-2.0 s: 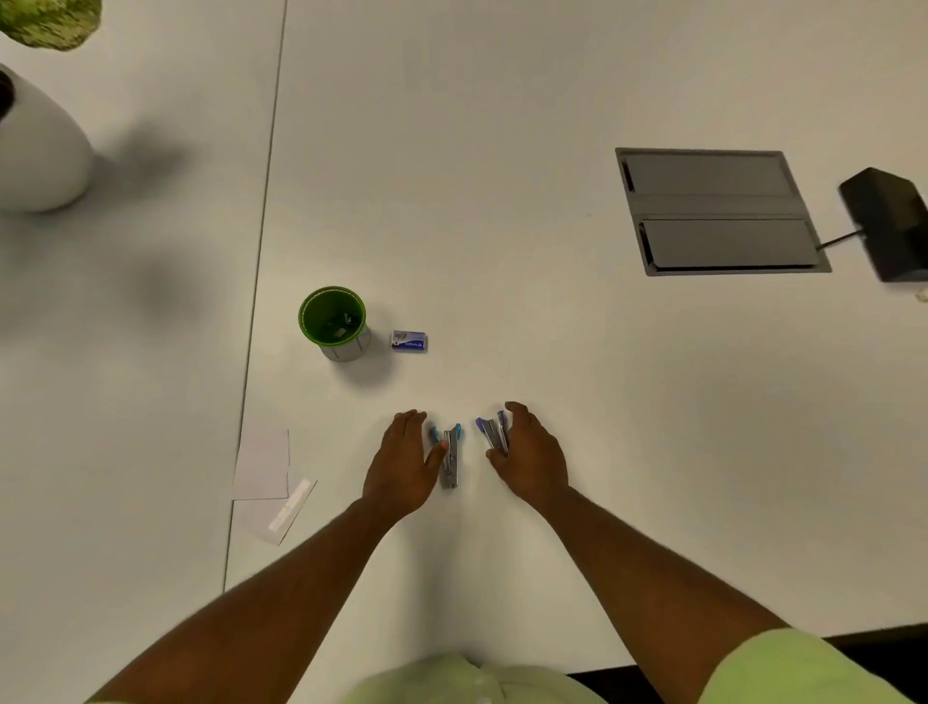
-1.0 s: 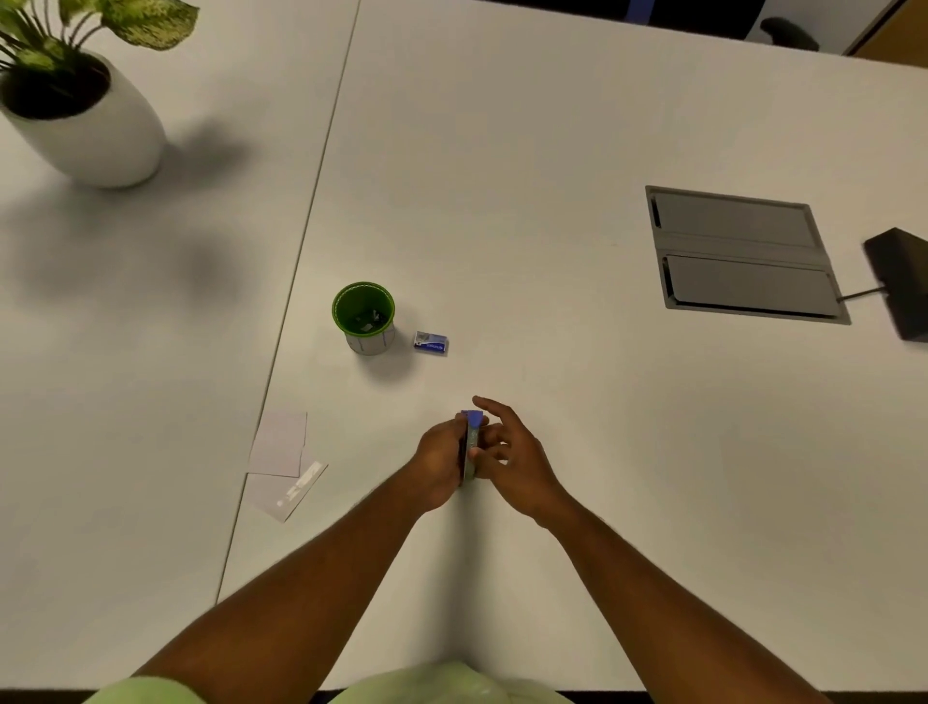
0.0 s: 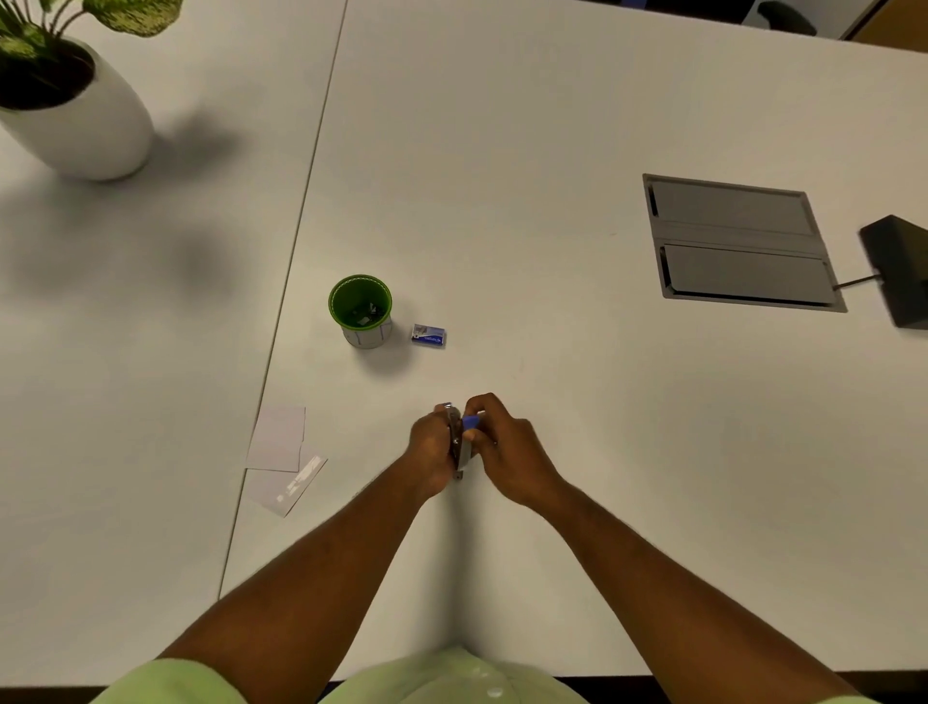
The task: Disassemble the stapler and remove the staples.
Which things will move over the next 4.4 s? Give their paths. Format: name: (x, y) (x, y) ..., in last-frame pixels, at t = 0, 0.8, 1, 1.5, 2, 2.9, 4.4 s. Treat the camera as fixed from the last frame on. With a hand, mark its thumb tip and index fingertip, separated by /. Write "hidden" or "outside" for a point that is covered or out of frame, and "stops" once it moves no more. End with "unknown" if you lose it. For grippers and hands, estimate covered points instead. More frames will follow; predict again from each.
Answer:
dark blue and silver stapler: (463, 440) (452, 434) (460, 444) (468, 449) (472, 451) (480, 456) (466, 453)
left hand: (451, 417)/(467, 421) (433, 393)/(454, 396) (437, 395)/(461, 395) (451, 398)/(472, 397) (459, 406)/(480, 398) (468, 411)/(486, 401) (444, 407)/(468, 400)
right hand: (469, 429)/(466, 416) (481, 452)/(484, 454) (470, 454)/(478, 451) (470, 410)/(469, 426) (469, 401)/(468, 434) (471, 412)/(469, 427) (473, 458)/(461, 463)

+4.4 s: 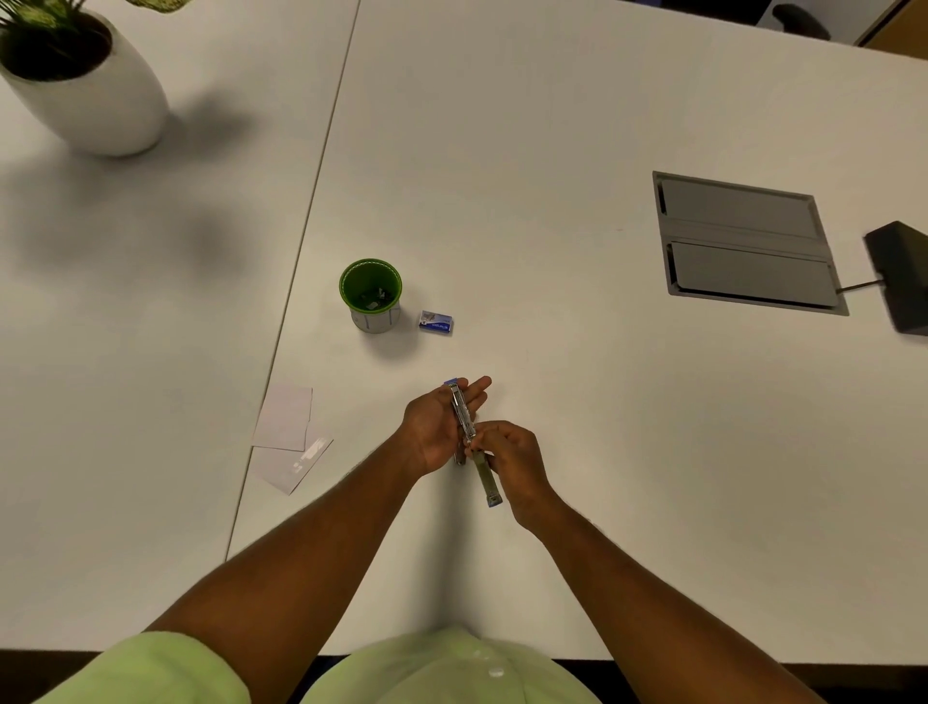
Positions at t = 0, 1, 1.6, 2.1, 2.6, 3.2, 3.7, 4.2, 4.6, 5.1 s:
dark blue and silver stapler: (471, 437) (489, 454) (485, 451) (480, 449) (484, 451) (481, 451) (480, 449) (488, 449) (500, 437) (523, 408)
left hand: (450, 392)/(474, 385) (480, 399)/(497, 395) (469, 405)/(489, 398) (473, 403)/(489, 396) (478, 403)/(495, 399) (470, 407)/(489, 402) (468, 406)/(488, 400) (474, 401)/(493, 395) (472, 390)/(480, 382) (411, 397)/(401, 359)
right hand: (478, 441)/(466, 446) (482, 389)/(484, 432) (473, 402)/(476, 431) (478, 404)/(485, 423) (481, 394)/(493, 423) (477, 415)/(480, 416) (481, 432)/(483, 429) (491, 444)/(473, 453) (501, 433)/(483, 436) (523, 402)/(512, 407)

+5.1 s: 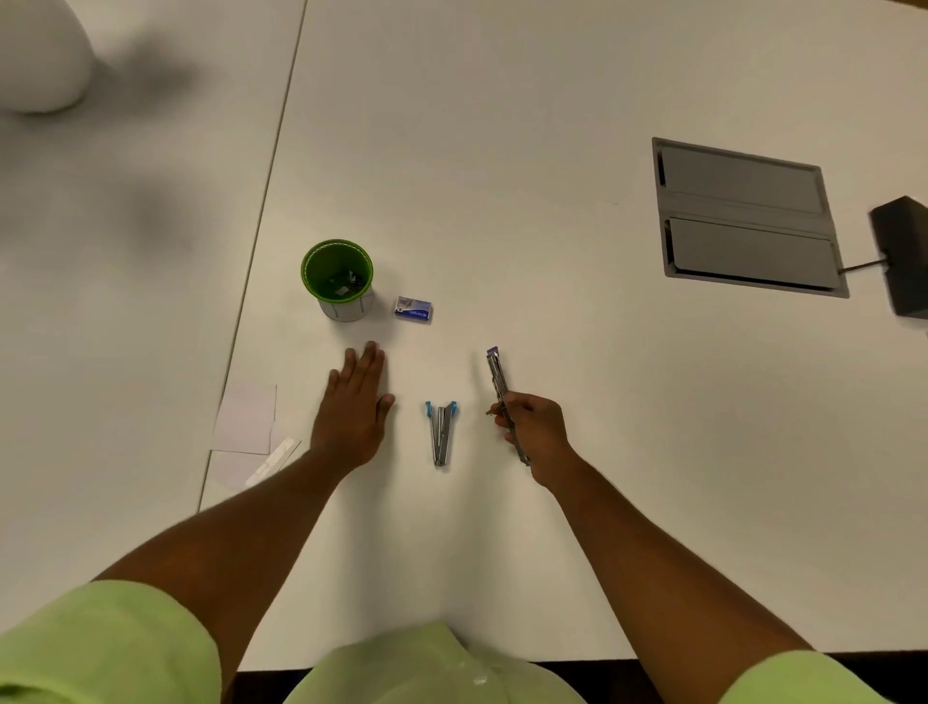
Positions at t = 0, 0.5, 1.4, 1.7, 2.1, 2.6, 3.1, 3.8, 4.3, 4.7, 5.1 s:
dark blue and silver stapler: (508, 405) (501, 370) (505, 366) (518, 388) (507, 412) (479, 450) (489, 454) (532, 420) (501, 369) stops
left hand: (386, 393)/(375, 351) (382, 401)/(375, 358) (383, 401)/(373, 358) (383, 399)/(373, 357) (397, 399)/(391, 354) (453, 390)/(447, 381) (477, 407)/(467, 405) (369, 399)/(353, 354) (367, 399)/(350, 354) (351, 386)/(327, 343) (352, 387)/(328, 343)
right hand: (508, 397)/(495, 404) (513, 389)/(514, 384) (523, 382)/(522, 378) (534, 390)/(518, 391) (512, 406)/(494, 406) (476, 431)/(461, 432) (485, 459)/(493, 452) (527, 422)/(531, 418) (520, 429)/(540, 406) (497, 419)/(503, 408) (497, 406)/(499, 401)

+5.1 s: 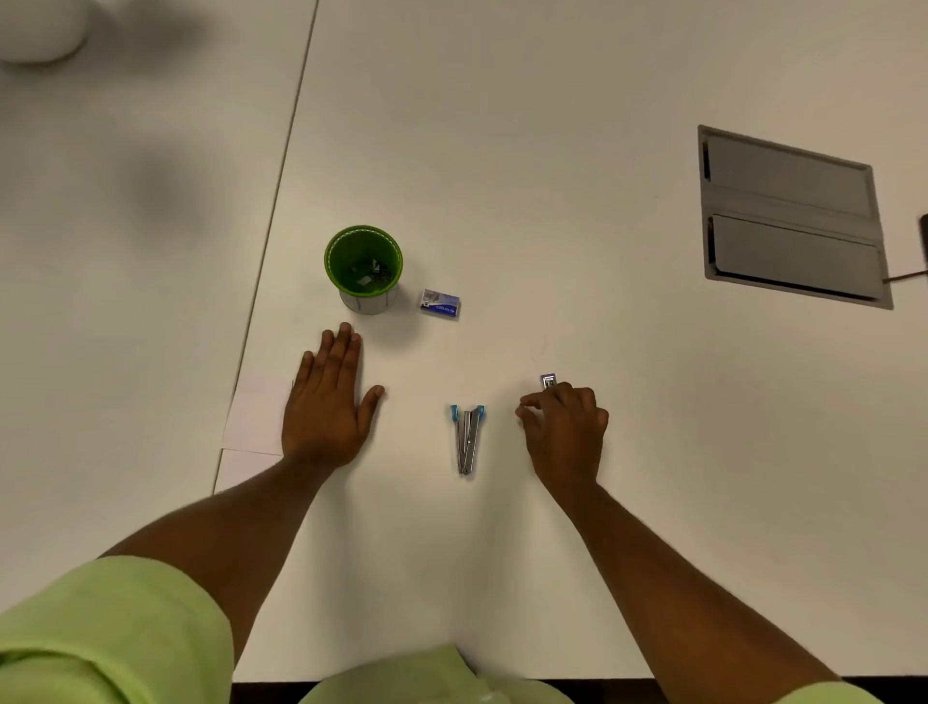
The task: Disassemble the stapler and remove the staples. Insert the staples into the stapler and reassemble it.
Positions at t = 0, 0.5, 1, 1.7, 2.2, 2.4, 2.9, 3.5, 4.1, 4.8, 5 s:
small blue staple box: (439, 305) (439, 305) (439, 305) (439, 305) (439, 305) (439, 305) (461, 312) (475, 360) (474, 369) (467, 372) (466, 373)
tiny piece of staples: (521, 406) (415, 292) hidden hidden hidden hidden hidden hidden hidden hidden hidden
left hand: (374, 387)/(350, 338) (375, 386)/(350, 337) (376, 384)/(350, 335) (375, 384)/(350, 337) (411, 352)/(405, 331) (423, 327)/(410, 301) (436, 314)/(436, 309) (456, 364)/(457, 342) (464, 353)/(466, 355) (467, 369)/(459, 361) (467, 370)/(459, 362)
right hand: (527, 412)/(529, 407) (414, 296)/(417, 291) (378, 267)/(380, 251) (497, 356)/(495, 350) (504, 375)/(503, 369) (481, 353)/(485, 339) (475, 324)/(474, 320) (487, 367)/(491, 348) (494, 369)/(493, 361) stops

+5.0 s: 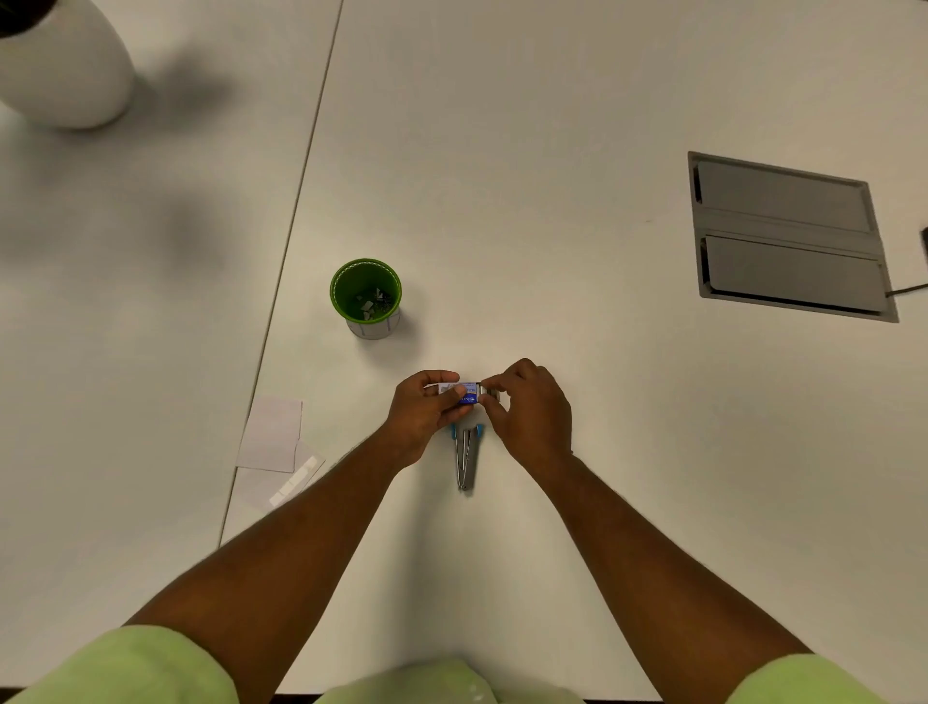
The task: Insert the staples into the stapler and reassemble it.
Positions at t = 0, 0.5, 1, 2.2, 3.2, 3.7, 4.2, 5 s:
dark blue and silver stapler: (562, 504) (562, 504) (562, 504) (562, 504) (562, 504) hidden hidden (561, 440)
small blue staple box: (461, 393) (459, 394) (458, 392) (457, 385) (444, 317) stops
short silver strip of staples: hidden hidden hidden hidden (491, 390) (491, 390) (511, 387) hidden
left hand: (463, 390)/(456, 383) (461, 390)/(456, 384) (458, 390)/(453, 383) (458, 383)/(455, 374) (409, 394)/(397, 350) (410, 394)/(398, 350) (427, 394)/(410, 352) (514, 423)/(521, 412)
right hand: (484, 394)/(490, 385) (494, 397)/(497, 398) (493, 414)/(496, 394) (474, 386)/(477, 382) (459, 317)/(464, 315) (478, 402)/(486, 385) (516, 393)/(514, 389) (549, 447)/(563, 450)

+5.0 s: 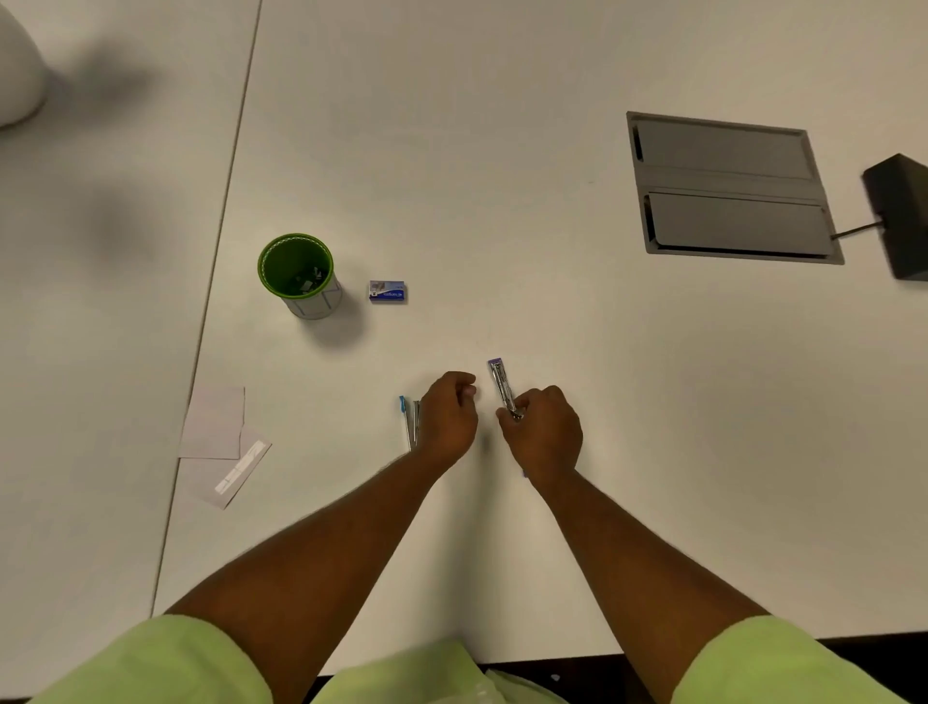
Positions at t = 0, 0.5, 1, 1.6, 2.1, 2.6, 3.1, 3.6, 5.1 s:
dark blue and silver stapler: (509, 401) (511, 430) (481, 447) (408, 409) (396, 408) (386, 401) (390, 407) (397, 413) (411, 440)
left hand: (463, 389)/(470, 379) (485, 398)/(497, 394) (467, 395)/(482, 390) (451, 392)/(464, 386) (440, 386)/(456, 379) (441, 381)/(456, 378) (444, 383)/(459, 378) (447, 388)/(461, 381) (447, 390)/(459, 389)
right hand: (501, 411)/(515, 413) (501, 428)/(508, 424) (497, 406)/(491, 401) (469, 402)/(470, 395) (461, 396)/(463, 381) (464, 398)/(461, 384) (464, 403)/(466, 395) (458, 409)/(464, 397) (467, 415)/(459, 399)

